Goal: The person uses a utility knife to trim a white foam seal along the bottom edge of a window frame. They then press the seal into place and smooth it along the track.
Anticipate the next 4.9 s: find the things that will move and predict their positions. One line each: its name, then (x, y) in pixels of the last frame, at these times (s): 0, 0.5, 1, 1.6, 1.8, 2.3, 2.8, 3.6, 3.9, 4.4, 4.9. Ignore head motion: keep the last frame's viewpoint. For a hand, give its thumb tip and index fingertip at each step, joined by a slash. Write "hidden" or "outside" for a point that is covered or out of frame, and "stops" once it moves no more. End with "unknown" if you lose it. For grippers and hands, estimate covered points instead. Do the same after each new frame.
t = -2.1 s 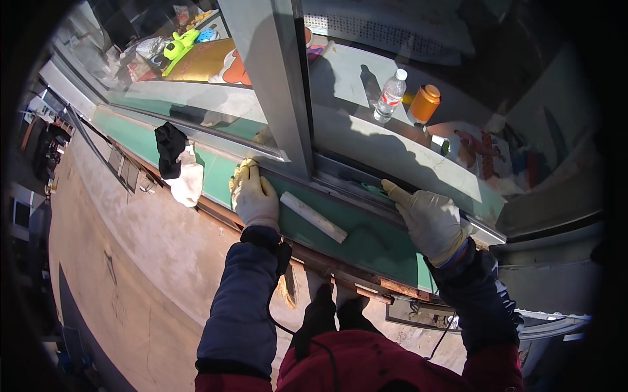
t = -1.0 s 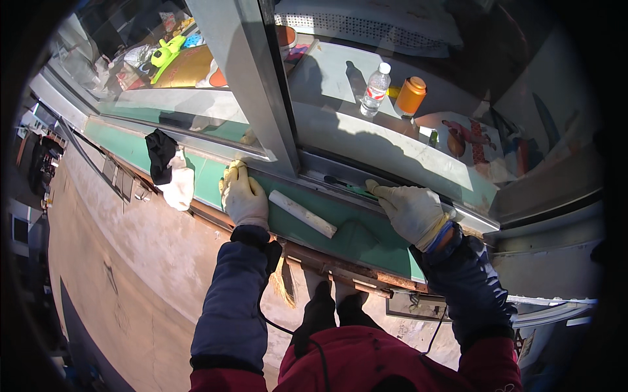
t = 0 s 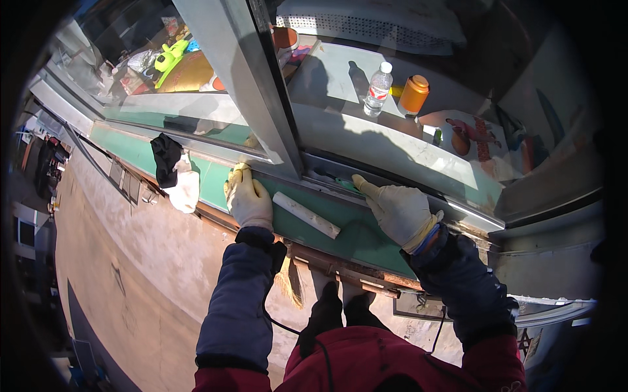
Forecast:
small brush with green handle and dark head: (345, 183) (354, 184) (347, 186) (348, 185) (395, 205) (337, 182) (379, 194) (367, 201) (459, 237) (436, 225) (381, 199)
right hand: (369, 197)/(356, 175) (384, 193)/(370, 176) (370, 192)/(359, 184) (373, 196)/(359, 176) (429, 222)/(411, 199) (366, 192)/(346, 171) (401, 207)/(391, 184) (399, 222)/(375, 195) (473, 254)/(465, 232) (460, 244)/(450, 224) (411, 214)/(399, 196)

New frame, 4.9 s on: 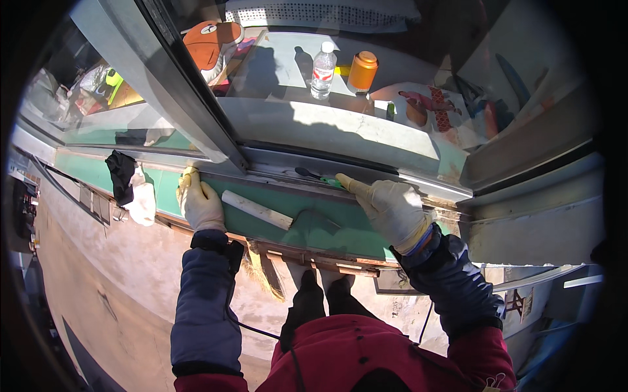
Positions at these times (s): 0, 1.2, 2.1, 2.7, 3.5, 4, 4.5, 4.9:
small brush with green handle and dark head: (332, 182) (349, 180) (292, 195) (354, 196) (292, 186) (291, 186) (309, 187) (326, 189)
right hand: (366, 194)/(351, 176) (382, 191)/(366, 175) (321, 204)/(298, 184) (379, 203)/(365, 188) (322, 200)/(306, 180) (320, 194)/(302, 174) (336, 197)/(319, 176) (355, 197)/(340, 181)

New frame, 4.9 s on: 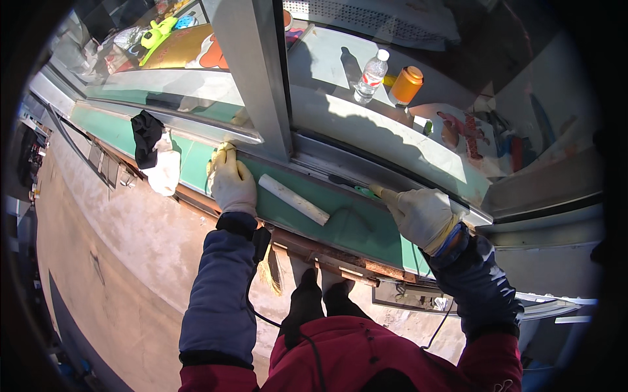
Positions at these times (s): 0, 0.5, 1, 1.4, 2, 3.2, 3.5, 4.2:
small brush with green handle and dark head: (364, 191) (387, 209) (439, 231) (371, 204) (322, 177) (373, 195) (375, 193) (405, 207)
right hand: (391, 204)/(379, 186) (411, 228)/(401, 206) (454, 246)/(449, 227) (397, 225)/(387, 200) (343, 190)/(329, 170) (403, 209)/(381, 193) (406, 212)/(379, 188) (421, 220)/(408, 203)

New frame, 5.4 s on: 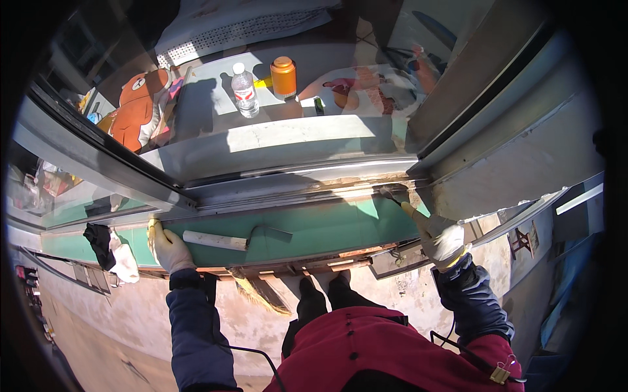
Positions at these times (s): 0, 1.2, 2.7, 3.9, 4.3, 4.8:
small brush with green handle and dark head: (403, 206) (322, 219) (396, 208) (407, 211) (413, 214) (393, 222)
right hand: (419, 219)/(406, 205) (339, 228)/(329, 213) (404, 223)/(401, 214) (415, 227)/(414, 223) (420, 230)/(419, 225) (403, 240)/(402, 232)

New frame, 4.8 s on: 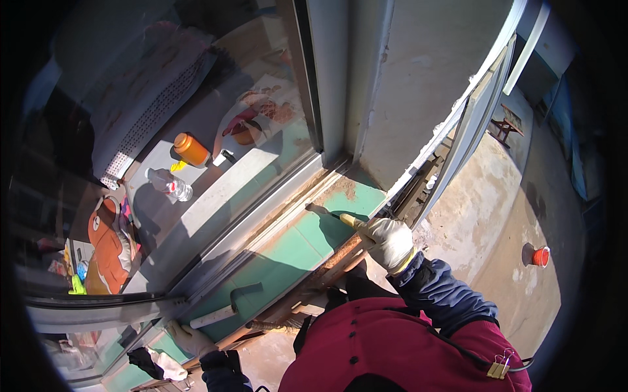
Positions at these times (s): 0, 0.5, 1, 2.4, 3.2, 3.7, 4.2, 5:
small brush with green handle and dark head: (341, 218) (374, 191) (380, 194) (330, 182) (269, 224) (281, 214) (290, 217) (285, 215)
right hand: (361, 226)/(356, 221) (384, 207)/(378, 199) (391, 212)/(384, 198) (348, 186)/(329, 180) (282, 222)/(273, 217) (302, 215)/(280, 204) (312, 218)/(289, 211) (305, 211)/(286, 205)

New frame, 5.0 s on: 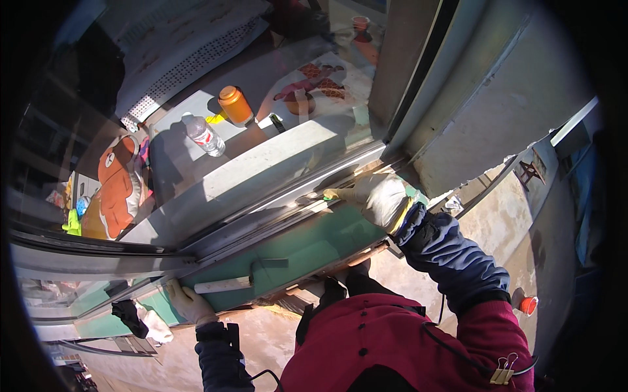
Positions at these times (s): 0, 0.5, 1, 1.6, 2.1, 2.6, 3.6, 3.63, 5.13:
small brush with green handle and dark head: (329, 196) (335, 193) (376, 181) (386, 226) (408, 264) (439, 277) (373, 247) (362, 249) (308, 207)
left hand: (182, 287)/(172, 279) (182, 287)/(172, 278) (179, 287)/(169, 278) (172, 279)/(159, 255) (196, 280)/(187, 248) (213, 297)/(222, 262) (375, 281)/(379, 264) (371, 274)/(374, 263) (308, 215)/(297, 219)
right hand: (350, 197)/(332, 186) (353, 198)/(355, 190) (394, 192)/(386, 181) (392, 242)/(395, 217) (412, 281)/(417, 264) (429, 288)/(438, 277) (389, 275)/(389, 270) (379, 275)/(378, 270) (502, 157)/(532, 140)

